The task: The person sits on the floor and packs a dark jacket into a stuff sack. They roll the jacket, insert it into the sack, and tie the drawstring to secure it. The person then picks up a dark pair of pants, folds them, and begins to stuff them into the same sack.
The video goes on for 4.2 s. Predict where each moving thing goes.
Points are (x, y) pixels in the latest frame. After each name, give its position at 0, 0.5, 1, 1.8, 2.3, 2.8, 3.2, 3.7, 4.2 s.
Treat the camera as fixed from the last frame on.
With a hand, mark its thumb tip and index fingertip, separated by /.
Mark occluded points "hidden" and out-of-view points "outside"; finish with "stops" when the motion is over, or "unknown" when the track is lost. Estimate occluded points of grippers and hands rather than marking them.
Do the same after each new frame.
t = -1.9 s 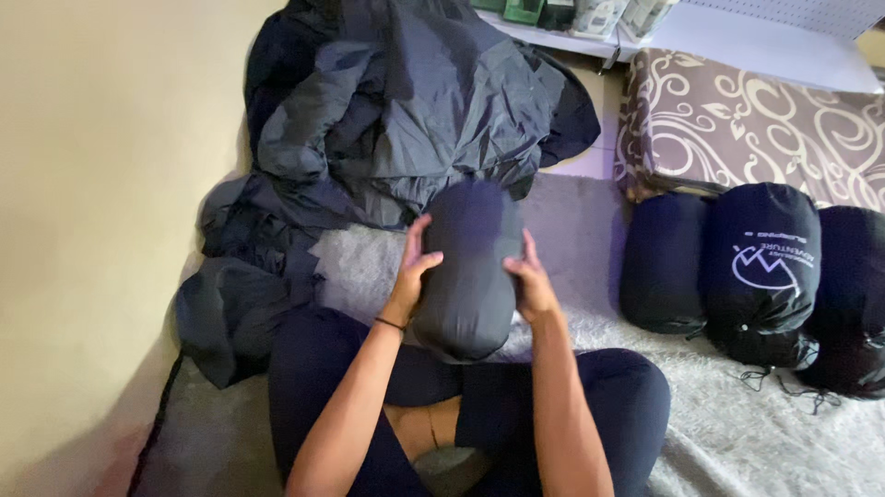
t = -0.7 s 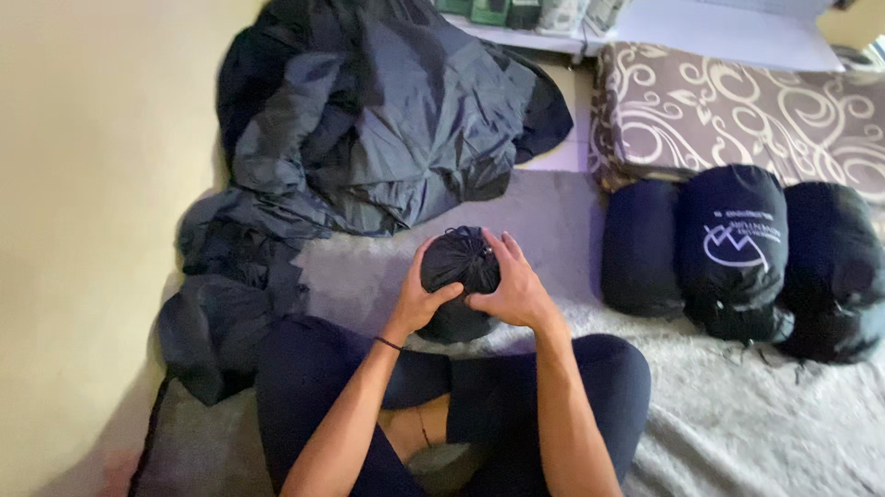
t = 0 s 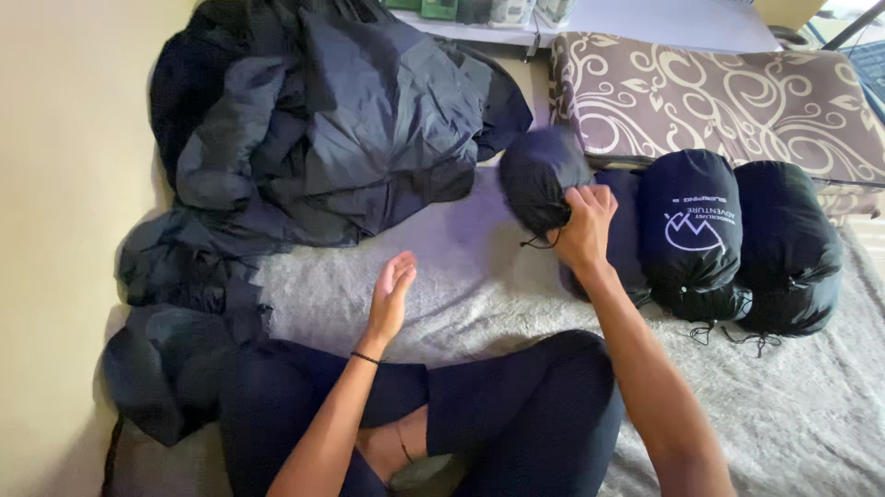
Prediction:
plain black filled stuff sack: (545, 179) (538, 194) stops
dark sleeping bag with olive lining: (339, 138) (339, 138) (339, 138) (339, 138) (362, 160) (398, 247) (394, 299) (406, 304) (436, 296)
left hand: (416, 272)/(410, 255) (434, 289)/(423, 273) (433, 300)/(421, 285) (424, 305)/(416, 293) (354, 250)/(373, 263) (424, 302)/(426, 290) (487, 406)/(481, 397) (328, 264)/(241, 283) (458, 339)/(479, 302)
right hand: (557, 227)/(566, 215) (544, 257)/(546, 258) (433, 216)/(442, 202) (373, 212)/(372, 192) (388, 261)/(393, 265) (409, 310)/(420, 280) (451, 277)/(492, 211) (438, 344)/(435, 354) (485, 235)/(475, 221)

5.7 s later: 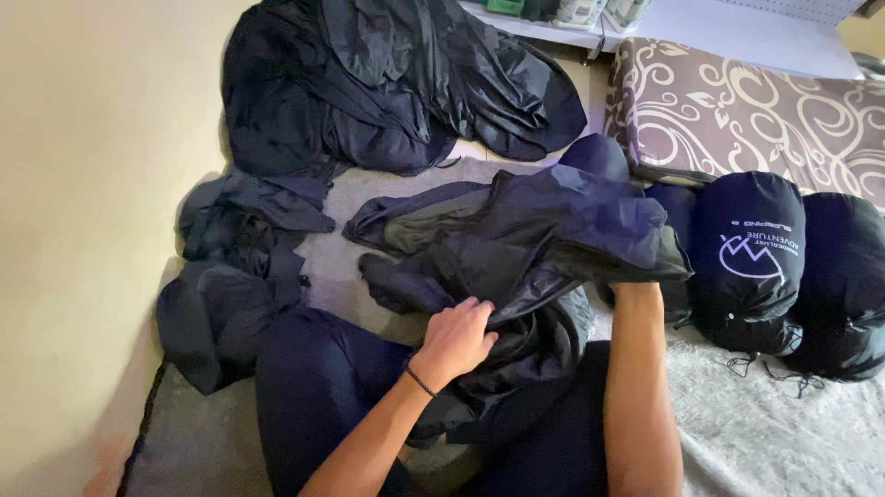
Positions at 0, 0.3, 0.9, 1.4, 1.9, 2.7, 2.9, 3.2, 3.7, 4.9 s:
dark sleeping bag with olive lining: (512, 269) (516, 277) (518, 277) (481, 277) (479, 281) (454, 295) (441, 288) (389, 292) (393, 280) (488, 122)
left hand: (495, 343)/(494, 316) (475, 330)/(446, 338) (442, 269)/(426, 272) (246, 250)/(273, 231) (477, 314)/(460, 274) (376, 263)/(375, 243) (364, 276)/(361, 255) (330, 299)/(326, 276) (276, 298)/(265, 270) (371, 223)/(379, 209)
right hand: (639, 244)/(645, 230) (674, 281)/(695, 269) (684, 240)/(706, 236) (712, 237)/(686, 226) (540, 249)/(538, 254) (452, 350)/(461, 326) (498, 294)/(503, 283) (544, 212)/(570, 186) (491, 253)/(511, 207) (656, 34)/(693, 27)

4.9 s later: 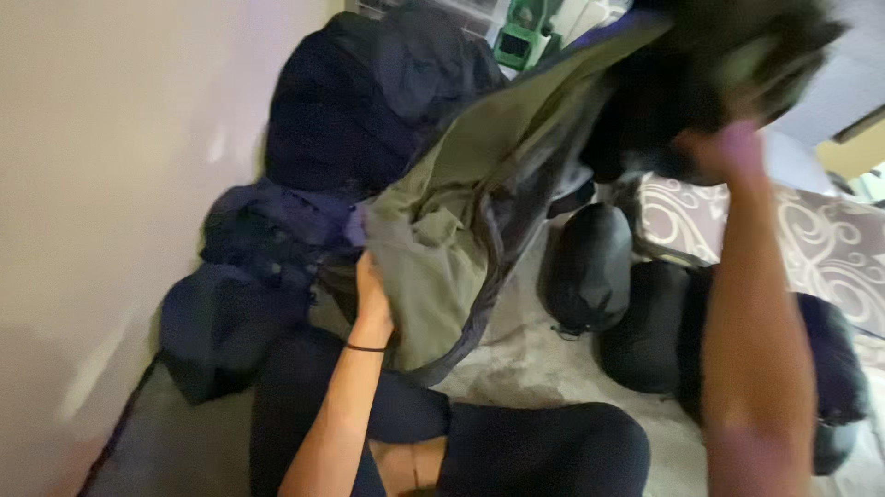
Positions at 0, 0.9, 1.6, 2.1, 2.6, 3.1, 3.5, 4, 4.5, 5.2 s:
dark sleeping bag with olive lining: (512, 179) (535, 236) (523, 237) (521, 236) (523, 236) (521, 236) (523, 233) (524, 232) (524, 231) (519, 227)
left hand: (389, 254)/(398, 242) (423, 306)/(367, 295) (423, 291)/(410, 257) (440, 298)/(436, 277) (466, 307)/(468, 298) (466, 312)/(465, 311) (463, 318)/(471, 315) (467, 325)/(469, 317) (451, 306)/(449, 307) (362, 269)/(361, 269)
right hand: (671, 134)/(702, 133) (581, 257)/(570, 261) (563, 298)/(597, 273) (436, 346)/(443, 349) (480, 310)/(475, 328) (470, 327)/(480, 314) (472, 319)/(478, 317) (478, 319)/(479, 317) (497, 304)/(496, 303) (538, 298)/(534, 301)

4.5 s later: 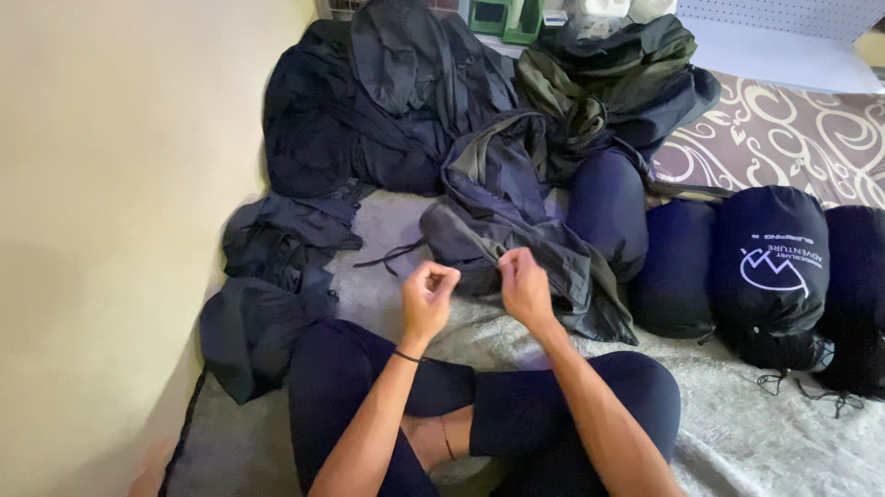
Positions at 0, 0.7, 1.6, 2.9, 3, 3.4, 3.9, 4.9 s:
dark sleeping bag with olive lining: (519, 191) (513, 188) (504, 193) (506, 190) (506, 189) (503, 189) (497, 189) (505, 203)
left hand: (458, 276)/(456, 278) (370, 256)/(369, 257) (478, 291)/(473, 288) (473, 286)/(472, 281) (477, 290)/(474, 284) (483, 299)/(473, 292) (441, 272)/(433, 273) (349, 254)/(342, 255)
right hand: (506, 268)/(505, 267) (545, 254)/(541, 258) (504, 272)/(501, 276) (498, 278)/(500, 279) (500, 276)/(502, 278) (506, 275)/(506, 277) (531, 259)/(531, 262) (645, 236)/(642, 243)

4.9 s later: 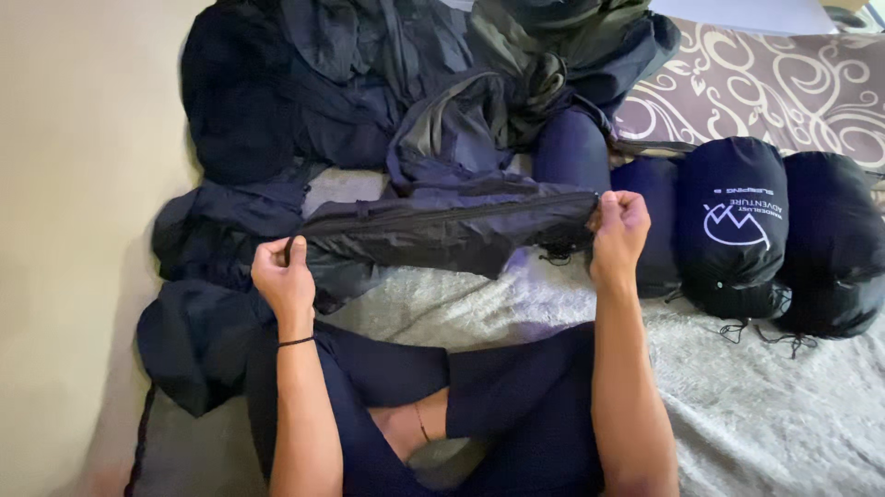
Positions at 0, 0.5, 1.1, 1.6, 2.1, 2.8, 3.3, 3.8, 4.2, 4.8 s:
dark sleeping bag with olive lining: (463, 173) (485, 180) (481, 183) (482, 179) (481, 175) (467, 174) stops
left hand: (299, 241)/(291, 243) (372, 281)/(357, 278) (354, 264)/(348, 264) (338, 237)/(312, 244) (451, 273)/(418, 257) (471, 272)/(465, 270) (467, 275)/(463, 280) (462, 267)/(463, 288) (459, 266)/(457, 282) (454, 265)/(452, 278)
right hand: (611, 197)/(608, 205) (670, 189)/(662, 191) (704, 209)/(692, 191) (711, 209)/(702, 194) (586, 217)/(579, 212) (486, 270)/(488, 285) (490, 274)/(493, 294) (478, 277)/(491, 303) (475, 280)/(488, 308) (464, 297)/(489, 298)

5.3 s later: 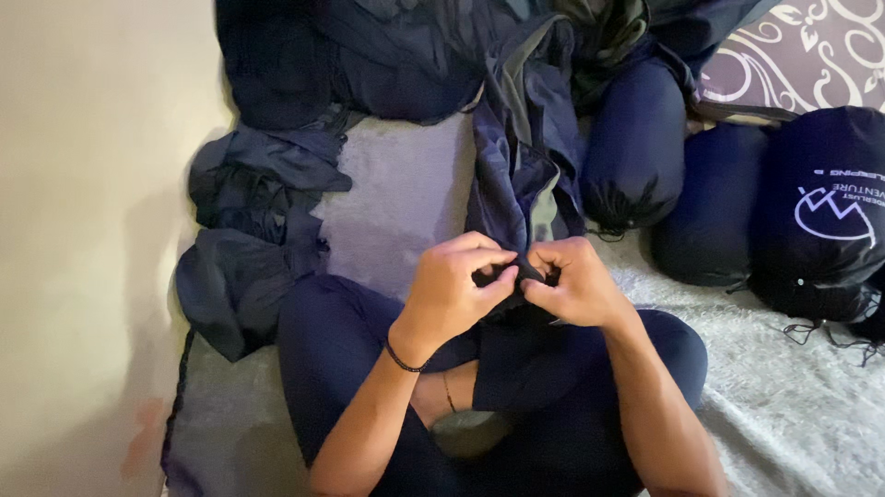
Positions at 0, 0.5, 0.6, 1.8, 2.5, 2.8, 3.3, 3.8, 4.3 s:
dark sleeping bag with olive lining: (528, 138) (526, 137) (526, 139) (517, 169) (517, 177) (517, 171) (511, 163) stops
left hand: (513, 271)/(513, 266) (512, 269)/(514, 273) (515, 274)/(515, 272) (293, 203)/(293, 210) (481, 235)/(492, 266) (501, 247)/(496, 248) (485, 263)/(487, 257) (502, 247)/(490, 237) (484, 236)/(477, 231)
right hand: (527, 288)/(549, 289) (522, 291)/(546, 291) (521, 290)/(545, 290) (791, 188)/(781, 211) (660, 318)/(614, 292) (599, 267)/(584, 258) (514, 256)/(513, 249) (513, 247)/(513, 248) (519, 243)/(519, 243)

